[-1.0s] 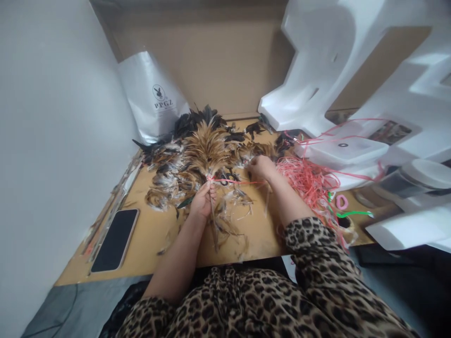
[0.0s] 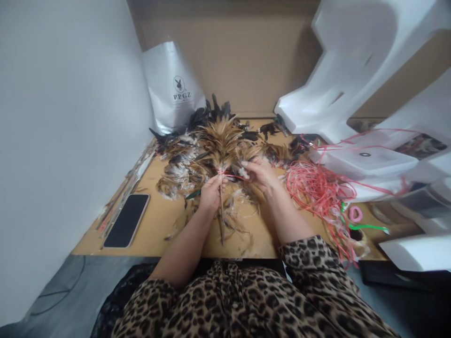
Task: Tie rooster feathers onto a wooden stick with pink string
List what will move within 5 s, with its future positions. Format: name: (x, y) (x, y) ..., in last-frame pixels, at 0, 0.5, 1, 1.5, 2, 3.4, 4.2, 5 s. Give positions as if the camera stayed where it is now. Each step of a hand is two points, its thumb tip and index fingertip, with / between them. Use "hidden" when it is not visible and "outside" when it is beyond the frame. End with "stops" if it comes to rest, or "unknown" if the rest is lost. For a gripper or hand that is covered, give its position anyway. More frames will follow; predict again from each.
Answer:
feather duster on wooden stick: (221, 143) (227, 140) (229, 140) (228, 139) (227, 140) (227, 133) (237, 144) (247, 143)
pink binding string: (234, 177) (234, 177) (234, 177) (234, 177) (228, 181) hidden (228, 186) (227, 175)
small brown feather tuft: (243, 160) (230, 166) (227, 166) (226, 166) hidden hidden hidden hidden
left hand: (223, 176)/(223, 177) (225, 177)/(226, 177) (223, 175)/(227, 180) (224, 177)/(225, 176) (223, 176)/(222, 175) (198, 184)/(193, 188) (226, 185)/(222, 185) (226, 188)/(228, 179)
right hand: (241, 163)/(251, 167) (223, 169)/(232, 173) (223, 168)/(231, 174) (229, 166)/(232, 174) (232, 179)/(231, 183) unknown

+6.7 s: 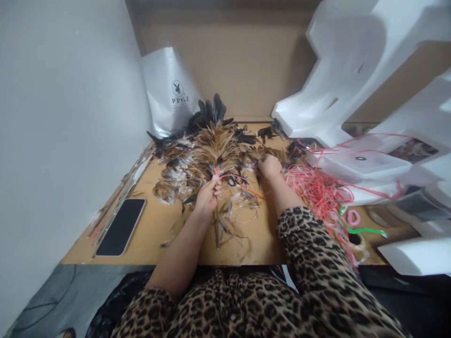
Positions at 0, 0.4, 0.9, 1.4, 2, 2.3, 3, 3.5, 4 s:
feather duster on wooden stick: (216, 146) (216, 148) (221, 148) (221, 147) (224, 149) (243, 146) (268, 194) (244, 141) (237, 138)
pink binding string: (236, 181) (236, 181) hidden hidden (228, 181) (231, 184) (232, 185) (233, 189) (226, 183)
small brown feather tuft: (261, 157) (260, 152) (226, 170) (225, 169) hidden hidden hidden hidden hidden
left hand: (218, 178)/(218, 179) (220, 176)/(219, 180) (223, 178)/(223, 181) (225, 178)/(225, 181) (225, 179)/(224, 186) (231, 182)/(233, 186) (233, 202)/(232, 195) (224, 181)/(220, 190) (225, 178)/(222, 184)
right hand: (260, 162)/(262, 162) (260, 157)/(265, 162) (227, 173)/(229, 175) (226, 175)/(227, 176) (233, 180)/(231, 185) (233, 182)/(232, 188) (231, 174)/(234, 170) (248, 190)/(244, 186) (227, 188)/(226, 190)

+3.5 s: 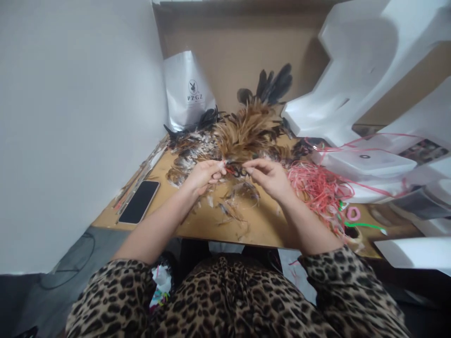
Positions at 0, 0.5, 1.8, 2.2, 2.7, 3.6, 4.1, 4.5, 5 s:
feather duster on wooden stick: (247, 130) (241, 127) (249, 129) (251, 124) (238, 130) (224, 134) (221, 133) stops
pink binding string: (235, 169) (230, 166) (228, 162) (233, 159) (233, 161) (230, 166) stops
small brown feather tuft: hidden hidden hidden hidden hidden (258, 155) (249, 154) (237, 153) (230, 156)
left hand: (228, 164)/(224, 173) (229, 161)/(226, 167) (228, 167)/(227, 163) (234, 169)/(234, 161) (234, 166)/(235, 171) (223, 169)/(221, 170) stops
right hand: (247, 169)/(245, 168) (230, 170)/(229, 174) (230, 167)/(229, 167) (233, 160)/(240, 169) (233, 165)/(237, 170) (261, 163)/(261, 164) (252, 158)/(254, 159) (238, 159)/(248, 162) (225, 162)/(233, 165)

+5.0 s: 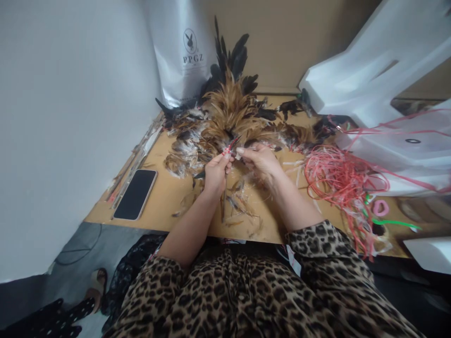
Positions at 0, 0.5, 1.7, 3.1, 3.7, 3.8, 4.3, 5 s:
feather duster on wooden stick: (230, 108) (236, 111) (234, 108) (280, 164) (256, 96) (253, 98) (268, 116) (267, 113)
pink binding string: (228, 150) hidden (237, 155) (241, 156) (244, 157) (241, 157) (241, 167) (248, 162)
left hand: (232, 153)/(232, 155) (236, 154)/(237, 157) (231, 151)/(233, 160) (235, 172)/(236, 173) (234, 156)/(233, 157) (234, 157)/(233, 158) (236, 164)/(236, 164) (243, 166)/(241, 154)
right hand: (237, 149)/(246, 152) (232, 148)/(242, 154) (240, 156)/(238, 162) (253, 129)/(256, 124) (239, 161)/(237, 153) (237, 161)/(234, 158) (238, 168)/(237, 175) (241, 157)/(242, 163)

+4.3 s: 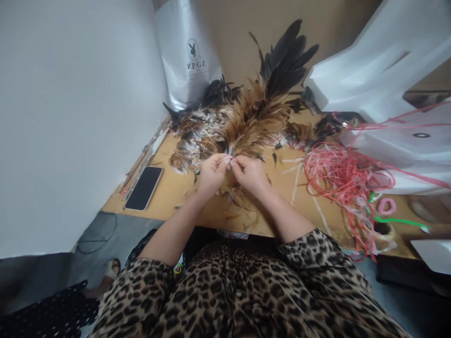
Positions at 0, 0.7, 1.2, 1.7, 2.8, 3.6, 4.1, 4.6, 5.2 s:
feather duster on wooden stick: (259, 114) (258, 111) (265, 100) (254, 108) (241, 115) (245, 115) (246, 118) (246, 118) (256, 116)
pink binding string: (230, 160) (235, 155) (246, 147) (243, 142) (241, 158) (241, 158) hidden hidden (236, 172)
small brown feather tuft: hidden hidden hidden (298, 130) (304, 135) (249, 142) (242, 148) (241, 147) hidden
left hand: (231, 159)/(231, 160) (238, 162)/(236, 151) (248, 153)/(249, 158) (245, 153)/(243, 158) (234, 156)/(234, 156) (238, 157)/(239, 157) (239, 156)/(240, 158) (241, 156)/(240, 164) (242, 157)/(239, 165)
right hand: (232, 164)/(232, 170) (235, 153)/(238, 159) (250, 154)/(252, 159) (245, 153)/(245, 160) (299, 141)/(304, 143) (247, 151)/(251, 151) (239, 155)/(242, 155) (239, 154)/(245, 156) (239, 160)/(242, 167)

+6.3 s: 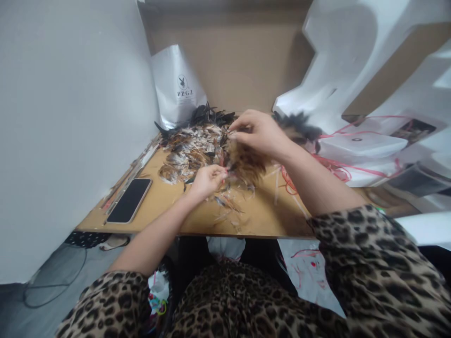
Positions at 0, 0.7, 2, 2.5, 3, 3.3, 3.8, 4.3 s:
feather duster on wooden stick: (254, 158) (248, 127) (244, 123) (232, 127) (226, 127) (223, 125) (225, 121) (236, 125)
pink binding string: (226, 156) (229, 165) (235, 158) (231, 162) (235, 165) (235, 165) hidden hidden
dark brown feather tuft: hidden hidden (281, 145) (281, 145) (277, 156) (270, 154) (224, 143) (227, 149)
left hand: (226, 174)/(227, 173) (232, 163)/(228, 162) (237, 157)/(236, 162) (229, 159)/(227, 161) (225, 159)/(224, 160) (224, 158)/(224, 160) (226, 159)/(227, 159) (231, 163)/(232, 163)
right hand: (231, 141)/(232, 138) (230, 163)/(230, 167) (235, 157)/(243, 164) (233, 163)/(235, 167) (277, 159)/(275, 158) (272, 153)/(273, 153) (235, 157)/(230, 149) (233, 158)/(231, 156)

